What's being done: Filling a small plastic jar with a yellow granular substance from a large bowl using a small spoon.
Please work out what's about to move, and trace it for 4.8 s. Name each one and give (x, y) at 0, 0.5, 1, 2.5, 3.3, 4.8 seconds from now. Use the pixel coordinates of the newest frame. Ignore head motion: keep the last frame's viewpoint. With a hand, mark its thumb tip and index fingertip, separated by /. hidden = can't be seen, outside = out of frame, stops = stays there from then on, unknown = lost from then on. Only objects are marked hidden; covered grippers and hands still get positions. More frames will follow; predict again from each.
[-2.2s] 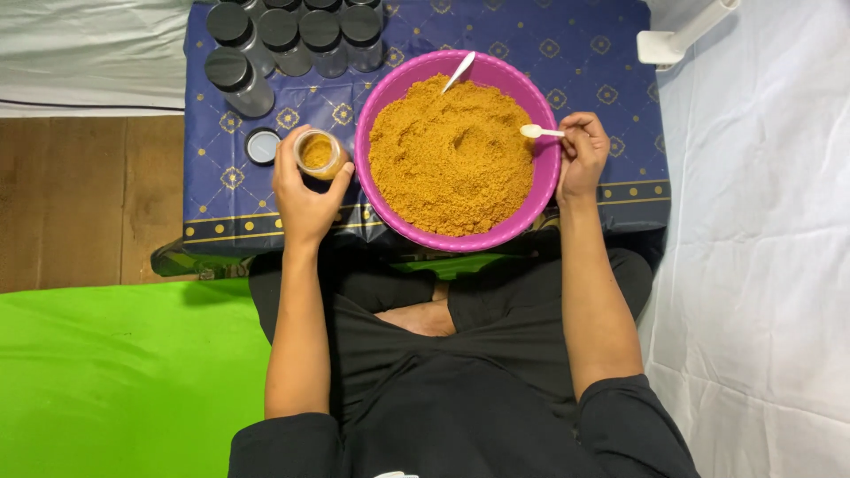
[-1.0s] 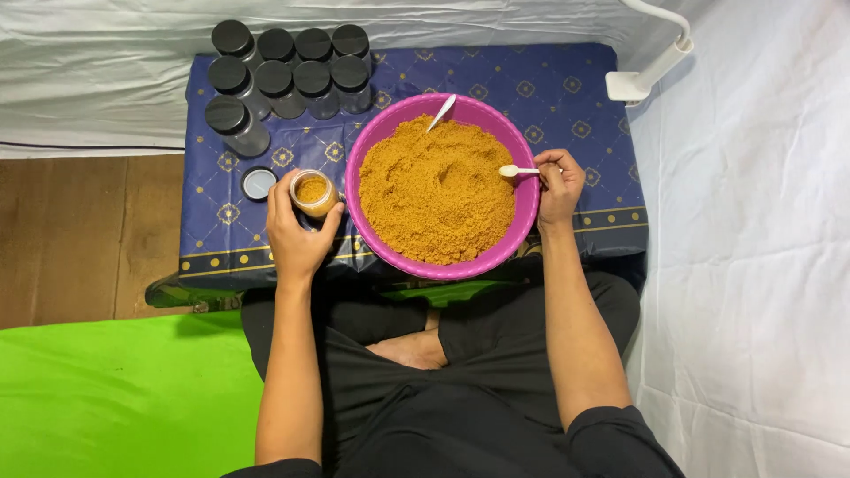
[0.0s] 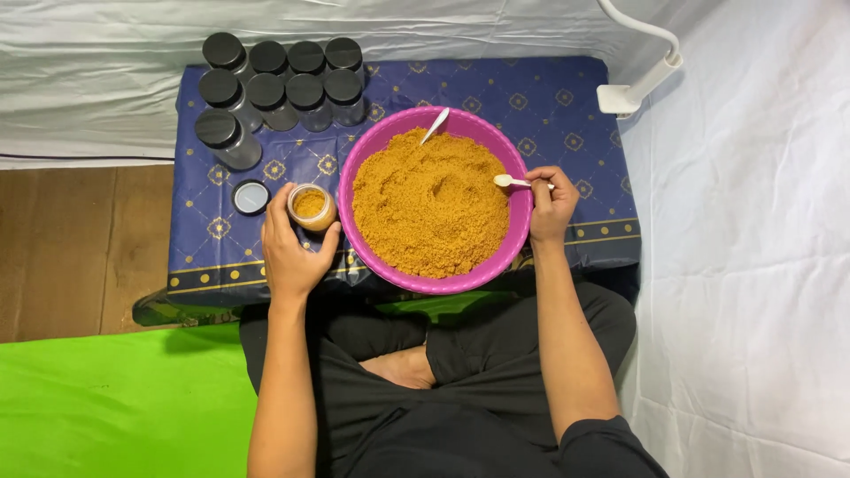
left hand: (341, 227)/(293, 187) (338, 217)/(295, 179) (338, 212)/(292, 170) (335, 213)/(293, 178) (333, 214)/(288, 180) (342, 218)/(298, 170)

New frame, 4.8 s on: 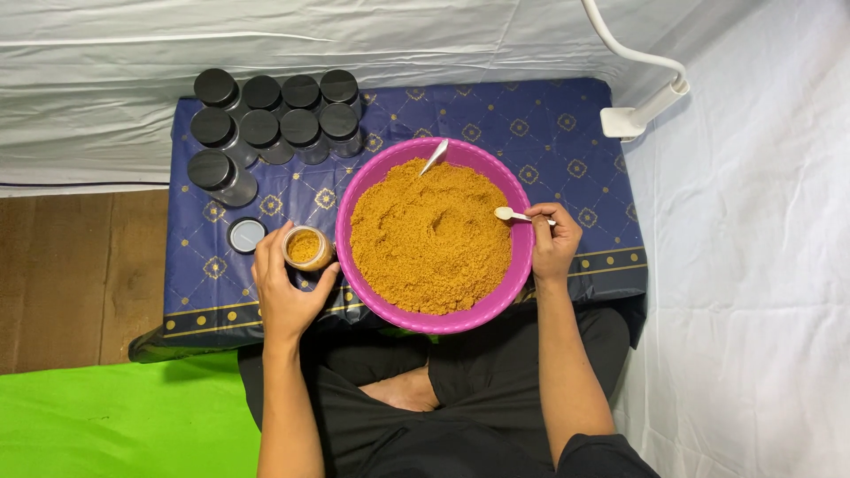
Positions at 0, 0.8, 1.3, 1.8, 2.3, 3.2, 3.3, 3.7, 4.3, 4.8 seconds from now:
open clear plastic jar with yellow granules: (307, 248) (308, 248) (307, 247) (301, 252) (309, 251) (308, 249) (299, 250) (306, 248) (298, 228) (299, 227)
small white plastic measuring spoon: (518, 216) (518, 216) (518, 215) (518, 215) (518, 216) (518, 215) (518, 217) (517, 216) (505, 202) (461, 199)
left hand: (340, 268)/(292, 223) (331, 266)/(292, 233) (338, 263)/(292, 236) (333, 265)/(286, 236) (338, 268)/(298, 230) (334, 267)/(290, 230) (329, 263)/(280, 233) (335, 264)/(290, 234) (329, 239)/(284, 209) (328, 239)/(285, 208)
right hand: (531, 216)/(523, 217) (531, 216)/(523, 217) (531, 215)/(522, 217) (531, 216)/(522, 217) (530, 216)/(522, 217) (531, 216)/(523, 217) (532, 216)/(523, 216) (530, 217)/(522, 217) (521, 202)/(508, 197) (472, 194)/(468, 198)

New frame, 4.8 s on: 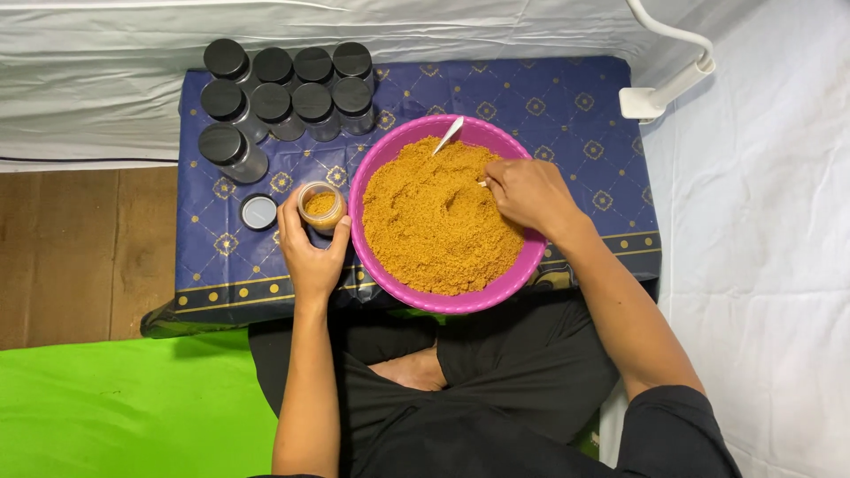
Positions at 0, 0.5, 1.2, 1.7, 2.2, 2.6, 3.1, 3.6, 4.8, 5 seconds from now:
small white plastic measuring spoon: (483, 183) (475, 201) (449, 212) (432, 220) (439, 244) (454, 230) (472, 214) (491, 197) (487, 210) (487, 212)
right hand: (495, 178)/(490, 182) (488, 200)/(480, 189) (482, 190)/(471, 197) (453, 203)/(439, 213) (456, 229)/(445, 236) (478, 206)/(474, 212) (486, 239)/(479, 239) (506, 197)/(501, 193) (491, 207)/(495, 199) (488, 213)/(497, 208)

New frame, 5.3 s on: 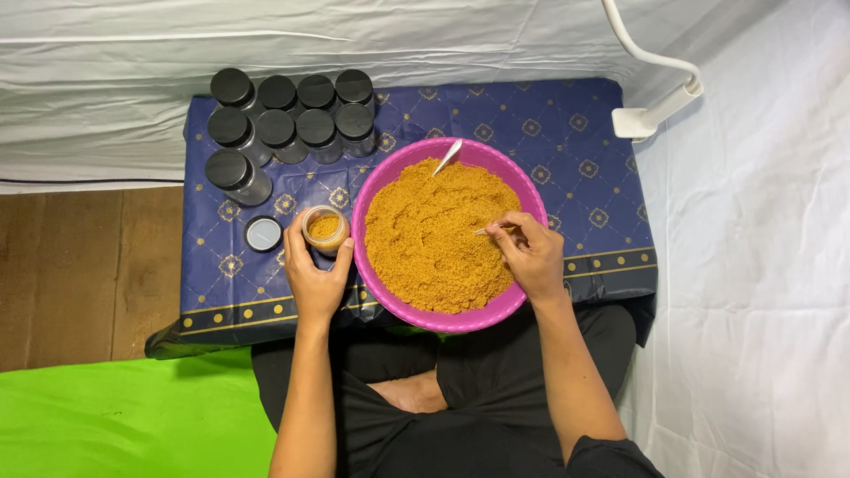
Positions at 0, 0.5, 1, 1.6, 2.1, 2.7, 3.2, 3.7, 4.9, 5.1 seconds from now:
open clear plastic jar with yellow granules: (325, 230) (322, 230) (343, 233) (351, 238) (368, 241) (367, 243) (359, 247) (364, 246) (359, 241) (367, 243)
small white plastic measuring spoon: (485, 231) (484, 227) (482, 212) (473, 223) (471, 196) (464, 202) (474, 222) (472, 222) (456, 230) (467, 219)
left hand: (353, 242)/(314, 211) (354, 242)/(308, 212) (377, 242)/(325, 215) (380, 255)/(332, 216) (388, 265)/(352, 217) (393, 263)/(353, 214) (392, 264)/(354, 222) (385, 268)/(355, 216) (386, 266)/(348, 219) (391, 267)/(362, 215)
right hand: (487, 227)/(494, 226) (496, 222)/(498, 215) (493, 203)/(493, 196) (482, 218)/(477, 212) (492, 182)/(490, 172) (491, 187)/(487, 183) (488, 219)/(481, 214) (490, 218)/(481, 214) (464, 227)/(455, 221) (481, 214)/(475, 209)

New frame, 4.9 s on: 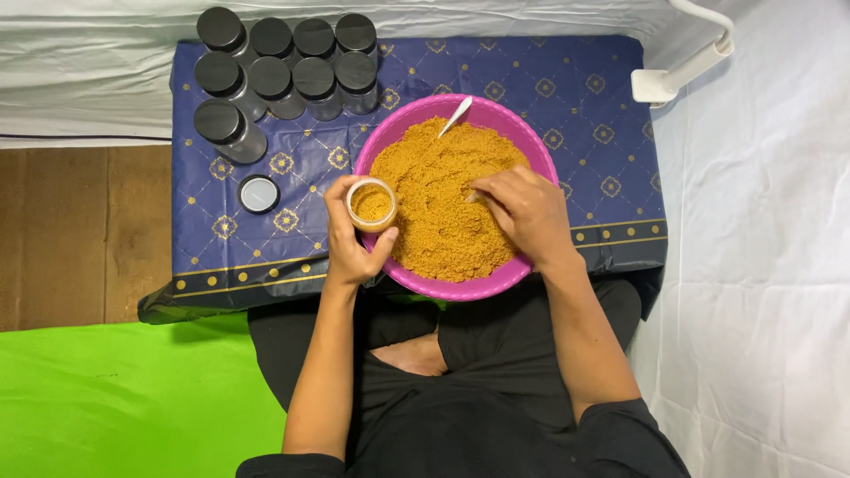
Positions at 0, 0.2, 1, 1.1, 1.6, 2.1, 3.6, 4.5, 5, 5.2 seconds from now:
small white plastic measuring spoon: (473, 197) (485, 185) (430, 186) (416, 192) (493, 165) (471, 192) (469, 195) (468, 177) (439, 187) (495, 165)
left hand: (399, 232)/(359, 182) (405, 233)/(375, 178) (412, 234)/(376, 184) (412, 234)/(377, 184) (411, 233)/(366, 190) (407, 233)/(355, 189) (407, 232)/(369, 182) (412, 235)/(379, 184) stops
right hand: (481, 193)/(472, 186) (499, 180)/(494, 175) (456, 172)/(447, 166) (435, 191)/(422, 187) (513, 154)/(505, 150) (477, 188)/(471, 184) (477, 192)/(469, 189) (498, 162)/(490, 160) (468, 190)/(458, 187) (522, 152)/(510, 152)

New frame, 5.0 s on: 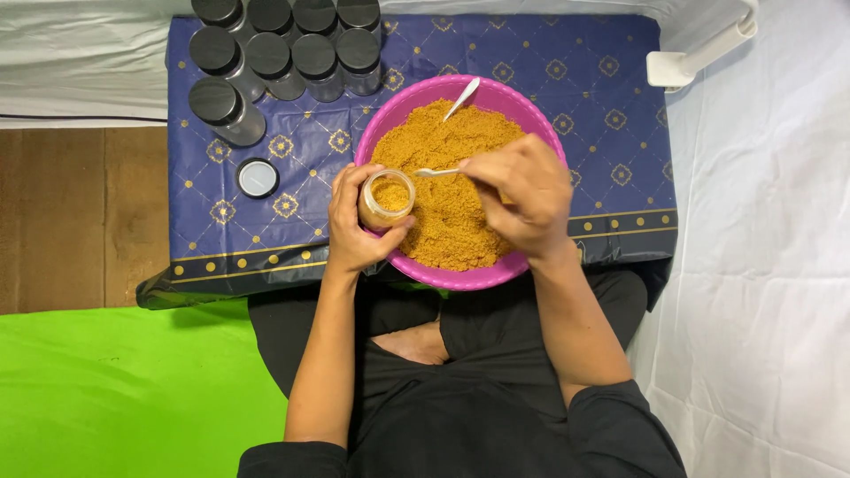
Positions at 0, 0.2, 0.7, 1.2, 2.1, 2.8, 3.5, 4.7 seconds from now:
small white plastic measuring spoon: (441, 171) (499, 149) (481, 170) (500, 154) (486, 166) (491, 163) (434, 180) (475, 163)
right hand: (471, 175)/(461, 172) (528, 135)/(516, 135) (494, 168)/(487, 161) (529, 138)/(521, 135) (501, 156)/(494, 154) (511, 154)/(503, 151) (464, 181)/(452, 177) (503, 151)/(491, 149)

